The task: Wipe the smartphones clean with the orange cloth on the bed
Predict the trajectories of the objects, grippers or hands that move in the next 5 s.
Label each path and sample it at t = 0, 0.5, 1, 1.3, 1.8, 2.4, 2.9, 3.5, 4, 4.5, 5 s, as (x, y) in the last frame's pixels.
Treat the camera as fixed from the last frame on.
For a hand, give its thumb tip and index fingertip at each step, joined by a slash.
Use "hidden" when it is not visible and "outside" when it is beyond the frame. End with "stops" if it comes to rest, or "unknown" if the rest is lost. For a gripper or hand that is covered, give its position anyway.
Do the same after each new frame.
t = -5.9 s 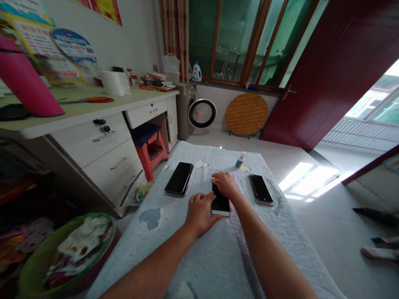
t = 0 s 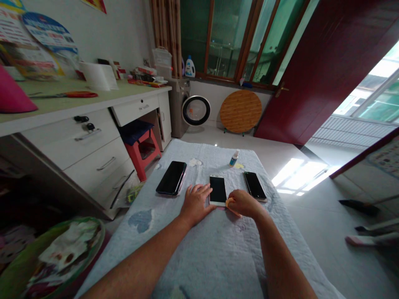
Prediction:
small orange cloth: (230, 203) (223, 207) (213, 206) (224, 206) (213, 205) (228, 206) (216, 204) (222, 189) (218, 194) (218, 175) (212, 186)
left hand: (216, 207)/(214, 190) (210, 199)/(215, 191) (209, 200)/(215, 190) (212, 201)/(215, 190) (211, 201)/(215, 190) (212, 200)/(214, 190) (213, 201)/(215, 190) (217, 207)/(215, 190) stops
right hand: (232, 202)/(231, 208) (223, 206)/(222, 207) (210, 205)/(208, 205) (223, 205)/(222, 204) (213, 204)/(212, 203) (226, 204)/(228, 202) (215, 203)/(216, 203) (225, 191)/(222, 191) (222, 196)/(219, 200) (220, 176)/(217, 177) (214, 187)/(211, 190)

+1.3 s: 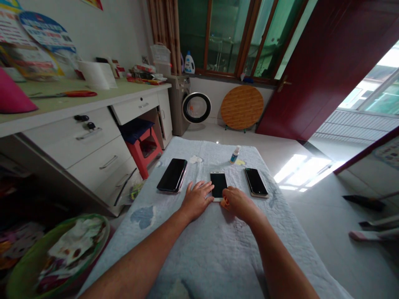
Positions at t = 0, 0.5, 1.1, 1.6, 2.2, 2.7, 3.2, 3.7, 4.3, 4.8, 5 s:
small orange cloth: (224, 203) (214, 201) (229, 203) (217, 201) (222, 186) (219, 190) (218, 172) (213, 183) (218, 193) (226, 178) (226, 178)
left hand: (212, 197)/(215, 186) (212, 197)/(215, 187) (213, 197)/(215, 186) (214, 197)/(215, 186) (218, 204)/(216, 186) (216, 202)/(215, 186) stops
right hand: (224, 201)/(223, 200) (214, 200)/(213, 199) (227, 201)/(229, 199) (216, 199)/(217, 199) (226, 188)/(223, 187) (223, 192)/(220, 196) (220, 172)/(218, 174) (215, 184)/(212, 187) (222, 196)/(216, 195) (227, 180)/(224, 179) (227, 181)/(225, 182)

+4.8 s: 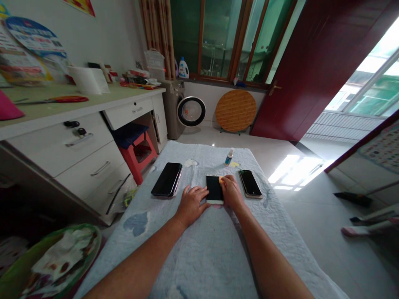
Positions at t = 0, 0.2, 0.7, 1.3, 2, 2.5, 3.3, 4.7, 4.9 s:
white smartphone: (214, 189) (214, 189) (214, 188) (214, 188) (210, 186) (206, 183) (209, 192) stops
small orange cloth: (221, 180) (221, 181) (226, 200) (224, 193) (220, 192) (217, 190) (212, 191) (209, 177) (204, 178)
left hand: (209, 204)/(210, 193) (209, 204)/(211, 192) (210, 203)/(211, 193) (210, 205)/(210, 192) (215, 202)/(209, 189) (203, 195)/(206, 188) (209, 208)/(205, 192) stops
right hand: (222, 183)/(219, 181) (222, 183)/(220, 185) (226, 200)/(225, 205) (224, 192)/(222, 193) (219, 190)/(216, 190) (217, 191)/(214, 190) (214, 194)/(209, 191) (212, 177)/(208, 178) (205, 179)/(202, 181)

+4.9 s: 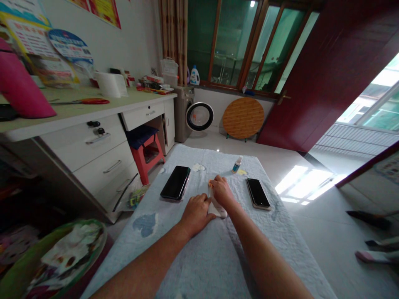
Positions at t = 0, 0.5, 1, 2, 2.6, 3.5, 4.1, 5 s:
small orange cloth: (211, 184) (220, 182) (224, 193) (221, 184) (212, 181) (219, 197) (221, 210) (209, 193)
right hand: (212, 185)/(209, 186) (222, 183)/(219, 185) (226, 195)/(222, 194) (223, 185)/(219, 186) (214, 182)/(210, 182) (221, 200)/(216, 202) (222, 213)/(219, 216) (212, 193)/(208, 193)

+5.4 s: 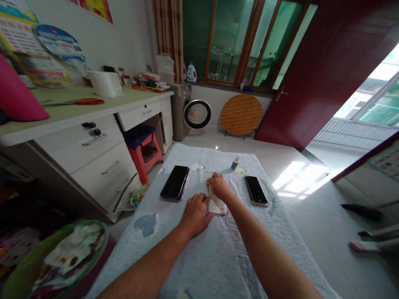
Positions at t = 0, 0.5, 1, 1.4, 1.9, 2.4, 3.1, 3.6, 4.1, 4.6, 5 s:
small orange cloth: (208, 183) (220, 180) (216, 183) (215, 193) (214, 209) (221, 193) (215, 210) (213, 195) (208, 184) stops
left hand: (213, 213)/(212, 201) (213, 212)/(213, 198) (213, 213)/(212, 198) (213, 210)/(210, 190) (214, 212)/(213, 197) (214, 213)/(213, 196) (216, 211)/(211, 194) (215, 213)/(214, 199) (214, 212)/(214, 200) (214, 213)/(217, 204) (214, 213)/(216, 205)
right hand: (209, 183)/(207, 185) (222, 181)/(220, 184) (219, 187)/(215, 188) (209, 205)/(206, 204) (218, 210)/(209, 212) (222, 195)/(217, 195) (218, 211)/(210, 212) (215, 198)/(211, 199) (210, 185)/(207, 187) (209, 199)/(205, 200) (209, 184)/(207, 185)

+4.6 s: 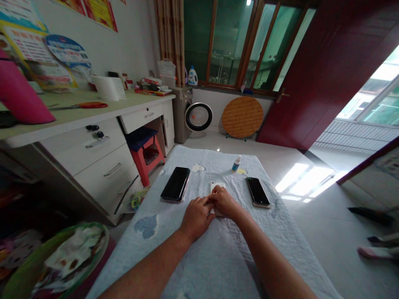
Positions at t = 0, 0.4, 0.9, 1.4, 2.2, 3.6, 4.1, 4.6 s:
small orange cloth: (209, 185) (209, 185) (217, 180) (225, 188) (222, 206) (225, 185) (226, 206) (224, 182)
right hand: (209, 201)/(206, 202) (210, 185)/(207, 186) (218, 181)/(216, 184) (228, 191)/(225, 192) (222, 208)/(221, 212) (227, 185)/(225, 185) (229, 211)/(225, 211) (226, 184)/(223, 184)

